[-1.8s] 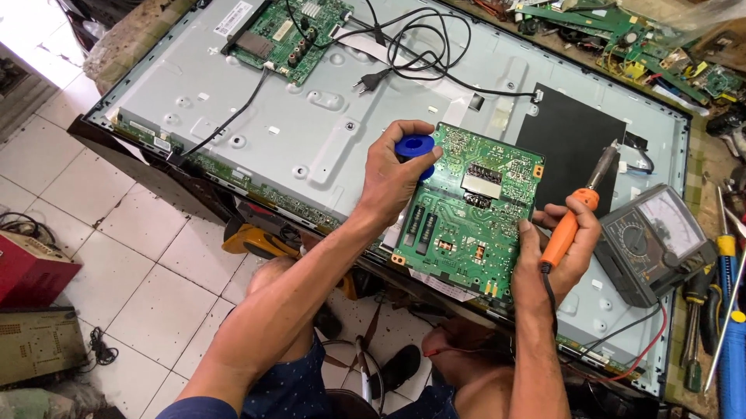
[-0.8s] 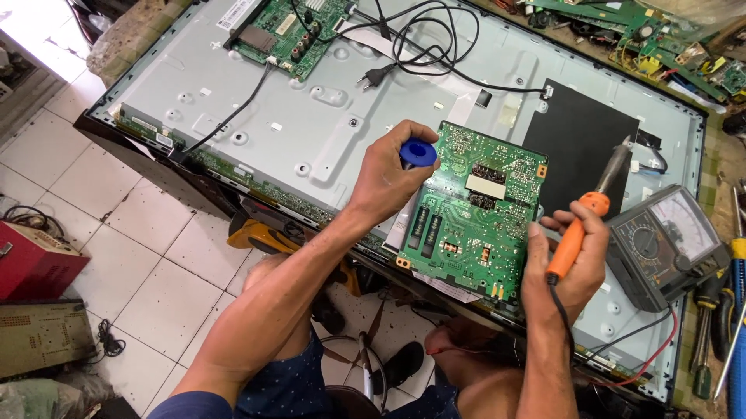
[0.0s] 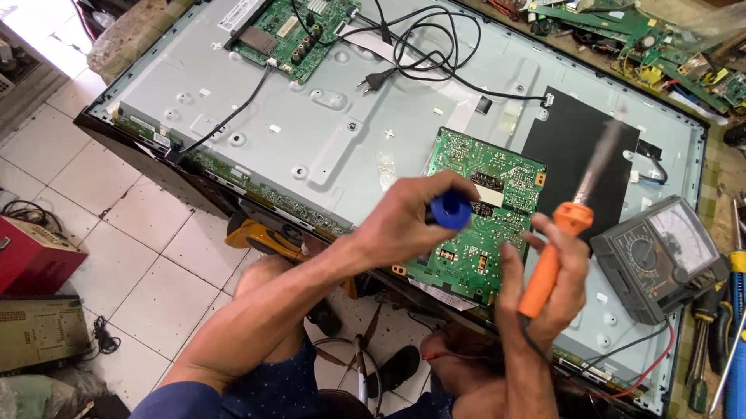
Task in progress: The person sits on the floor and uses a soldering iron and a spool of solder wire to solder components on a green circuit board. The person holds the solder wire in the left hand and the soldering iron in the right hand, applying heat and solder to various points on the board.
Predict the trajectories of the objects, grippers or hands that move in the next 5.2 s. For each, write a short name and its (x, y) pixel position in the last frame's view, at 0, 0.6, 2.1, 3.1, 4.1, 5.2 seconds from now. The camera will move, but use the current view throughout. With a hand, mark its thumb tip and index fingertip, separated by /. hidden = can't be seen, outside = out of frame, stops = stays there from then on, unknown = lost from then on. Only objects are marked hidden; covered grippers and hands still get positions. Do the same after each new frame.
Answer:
orange-handled soldering iron: (571, 219) (528, 232) (534, 236) (530, 236) stops
blue spool of solder wire: (446, 211) (422, 205) (420, 174) stops
left hand: (466, 224)/(473, 203) (435, 232)/(447, 198) (430, 184)/(437, 157) (435, 186)/(441, 159) (432, 185)/(440, 158) (428, 186)/(442, 160)
right hand: (509, 243)/(550, 227) (498, 251)/(515, 252) (546, 245)/(556, 244) (541, 245)/(551, 245) (542, 248)/(551, 249) (536, 251)/(547, 249)

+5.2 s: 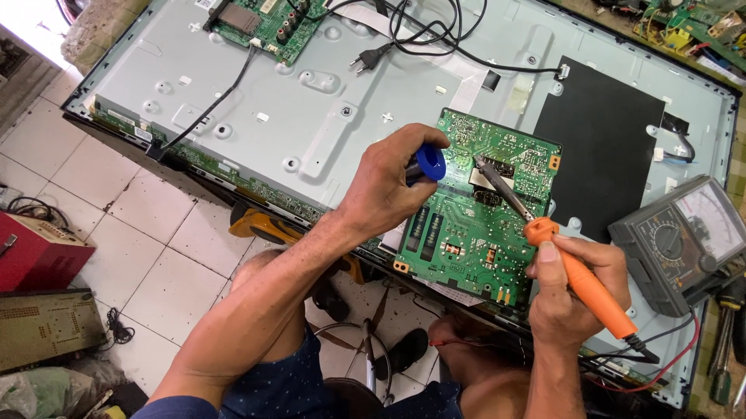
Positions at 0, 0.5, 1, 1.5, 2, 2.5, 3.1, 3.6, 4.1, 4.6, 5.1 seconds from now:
green circuit board with white strip: (478, 206) (478, 206) (478, 206) (478, 206) (478, 206) (478, 206) (476, 203) (510, 193) (511, 195) (503, 198) (479, 209)
orange-handled soldering iron: (541, 233) (542, 232) (556, 233) (544, 231) (542, 232) (543, 232) (577, 198) (609, 232) (606, 229) (601, 224) (578, 202)
blue spool of solder wire: (425, 164) (424, 165) (425, 165) (427, 166) (428, 165) (421, 157) (415, 150) (409, 154) (409, 154) (415, 154) (428, 152)
left hand: (430, 176)/(444, 147) (435, 175)/(444, 144) (435, 174)/(444, 146) (437, 173)/(446, 146) (436, 174)/(447, 146) (435, 170)/(439, 138) (438, 143)/(422, 123) (432, 145)/(420, 123) (434, 146)/(419, 123) (439, 145)/(424, 123) (449, 158)/(443, 131)
right hand: (550, 245)/(562, 241) (552, 245)/(563, 242) (568, 250)/(578, 246) (554, 244)/(566, 241) (549, 248)/(564, 241) (551, 249)/(565, 242) (525, 224)/(554, 205) (544, 239)/(576, 237) (541, 242)/(572, 237) (539, 239)/(571, 232) (528, 225)/(563, 206)

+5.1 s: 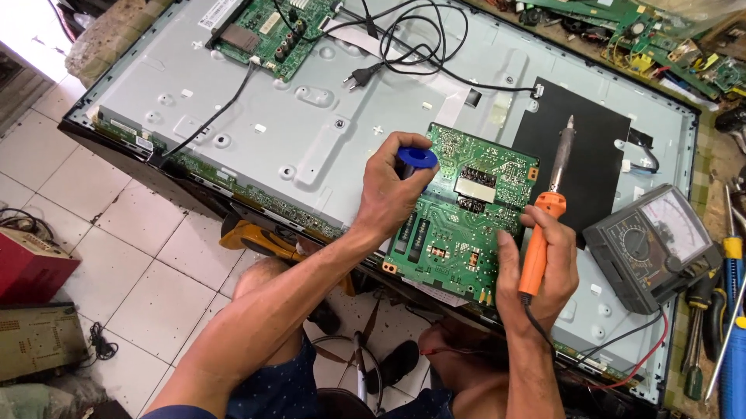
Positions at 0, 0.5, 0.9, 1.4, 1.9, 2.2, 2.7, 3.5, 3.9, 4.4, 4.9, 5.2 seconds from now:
orange-handled soldering iron: (549, 206) (544, 234) (530, 229) (525, 224) (522, 226) (521, 228) (528, 230) (527, 220) stops
blue spool of solder wire: (414, 162) (427, 171) (438, 180) (438, 181) (438, 180) (437, 179) (436, 178) stops
left hand: (434, 167)/(428, 142) (437, 178)/(438, 150) (447, 186)/(450, 159) (445, 183)/(450, 162) (444, 185)/(449, 160) (441, 184)/(447, 158) (439, 180)/(446, 158) (440, 181)/(446, 157) (439, 180)/(445, 158) (441, 178)/(447, 155) stops
right hand: (506, 228)/(536, 209) (553, 250)/(562, 244) (539, 242)/(545, 238) (533, 236)/(538, 232) (528, 239)/(537, 238) (526, 239)/(533, 240) (536, 245)/(543, 242) (533, 233)/(541, 231) (530, 232)/(538, 229) (532, 232)/(538, 229) (541, 231)/(547, 229) (538, 233)/(544, 231)

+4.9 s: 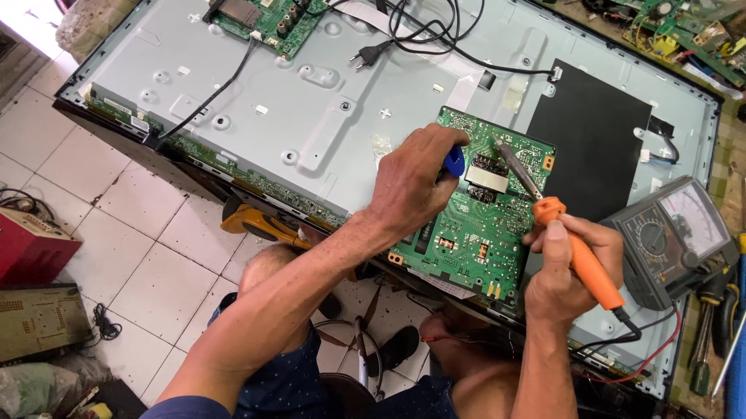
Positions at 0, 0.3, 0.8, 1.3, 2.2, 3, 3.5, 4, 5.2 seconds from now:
orange-handled soldering iron: (549, 211) (545, 211) (543, 211) (543, 211) (558, 211) (548, 207) (547, 208) (547, 207) (566, 213)
blue spool of solder wire: (452, 163) (453, 162) (454, 163) (455, 161) (455, 148) stops
right hand: (559, 226)/(565, 223) (555, 227)/(561, 225) (552, 226)/(560, 224) (554, 226)/(560, 223) (567, 227)/(576, 220) (557, 223)/(563, 221) (556, 223)/(563, 220) (558, 222)/(564, 222) (577, 229)/(582, 224)

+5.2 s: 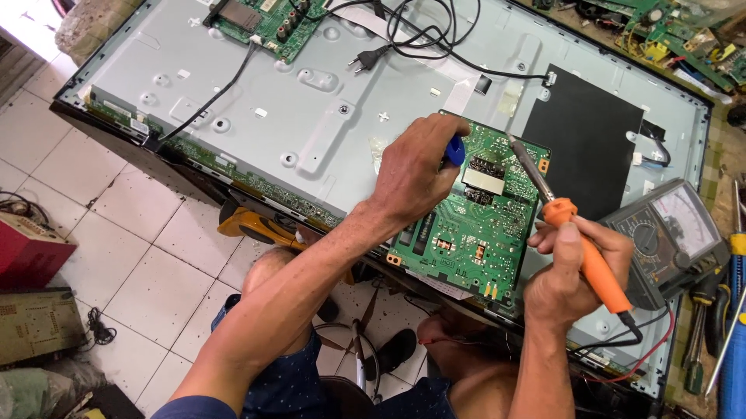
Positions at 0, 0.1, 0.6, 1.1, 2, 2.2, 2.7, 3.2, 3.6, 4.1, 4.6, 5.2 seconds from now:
orange-handled soldering iron: (559, 213) (558, 212) (551, 209) (554, 209) (555, 209) (555, 209) (561, 212) (556, 208) (557, 209) (556, 209) (607, 213) (588, 208)
blue spool of solder wire: (453, 152) (453, 152) (460, 156) (464, 155) (464, 155) (463, 153) (463, 154) (465, 155) (465, 156) (462, 154) (421, 138) (436, 150)
left hand: (456, 156)/(464, 134) (454, 157)/(464, 134) (464, 157)/(472, 138) (461, 157)/(475, 139) (459, 159)/(476, 139) (459, 158)/(472, 136) (461, 156)/(473, 138) (459, 158)/(474, 140) (458, 159)/(475, 140) (465, 155)/(473, 138) (435, 147)/(437, 121) (460, 146)/(448, 120)
right hand: (570, 229)/(575, 224) (569, 225)/(574, 224) (562, 222)/(568, 220) (566, 222)/(573, 222) (572, 219)/(574, 220) (573, 220)/(575, 222) (578, 223)/(581, 223) (572, 221)/(574, 220) (573, 222)/(576, 221) (572, 222)/(575, 221) (591, 235)/(610, 223) (543, 231)/(577, 209)

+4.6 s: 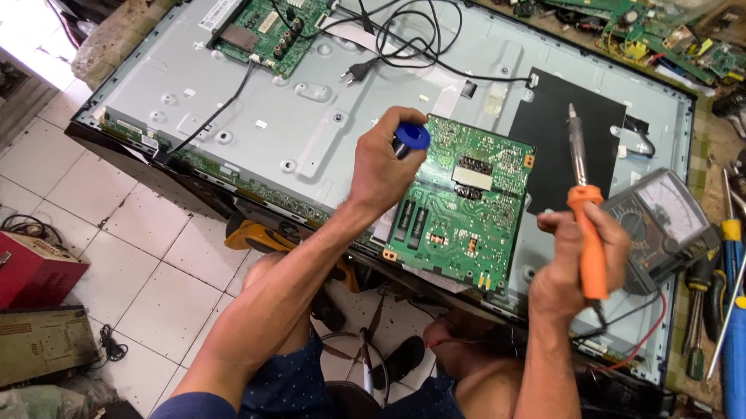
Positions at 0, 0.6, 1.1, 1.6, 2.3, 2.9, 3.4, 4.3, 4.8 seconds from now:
green circuit board with white strip: (458, 203) (465, 204) (487, 193) (485, 194) (482, 192) (509, 170) (507, 169) (493, 150) (490, 152)
orange-handled soldering iron: (584, 199) (567, 196) (591, 199) (598, 205) (594, 200) (621, 201) (619, 200) (623, 297) (600, 343)
blue spool of solder wire: (408, 140) (420, 149) (419, 136) (398, 130) (369, 136) stops
left hand: (423, 148)/(422, 123) (443, 145)/(431, 121) (441, 126)/(425, 106) (419, 123)/(406, 99) (419, 166)/(421, 138) (431, 174)/(436, 134) (437, 166)/(437, 138) (426, 143)/(420, 121) (426, 146)/(421, 124)
right hand: (569, 221)/(588, 209) (528, 221)/(556, 198) (531, 218)/(576, 203) (534, 220)/(577, 208) (531, 215)/(575, 204) (548, 207)/(603, 205) (544, 208)/(598, 205) (668, 314)/(649, 310) (639, 364)/(630, 355)

